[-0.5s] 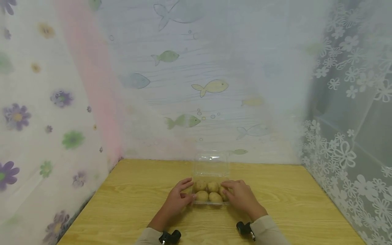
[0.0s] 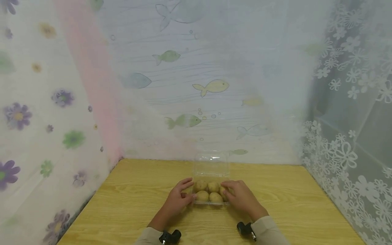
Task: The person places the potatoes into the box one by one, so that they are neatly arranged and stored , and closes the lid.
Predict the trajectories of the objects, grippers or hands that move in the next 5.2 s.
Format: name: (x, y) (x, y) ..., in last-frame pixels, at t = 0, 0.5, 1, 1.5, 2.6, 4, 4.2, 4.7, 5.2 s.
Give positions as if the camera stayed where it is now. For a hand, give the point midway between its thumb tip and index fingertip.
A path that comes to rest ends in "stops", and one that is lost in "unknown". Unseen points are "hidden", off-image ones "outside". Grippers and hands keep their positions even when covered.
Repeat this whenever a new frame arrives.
clear plastic hinged box lid: (211, 164) (211, 164) (211, 164) (212, 165) (212, 161) (212, 171) (211, 176) (211, 183) (210, 185)
left hand: (194, 187) (192, 183) (193, 174) (193, 169) (191, 166) (186, 169) (186, 171) (189, 178) (188, 181)
right hand: (220, 188) (222, 185) (225, 176) (227, 171) (228, 173) (233, 174) (234, 176) (230, 182) (230, 184)

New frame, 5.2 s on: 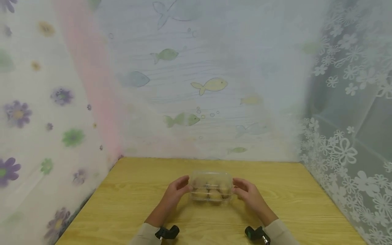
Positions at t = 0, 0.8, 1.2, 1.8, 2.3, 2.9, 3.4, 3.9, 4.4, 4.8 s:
left hand: (188, 181) (191, 196) (191, 200) stops
right hand: (230, 183) (231, 200) stops

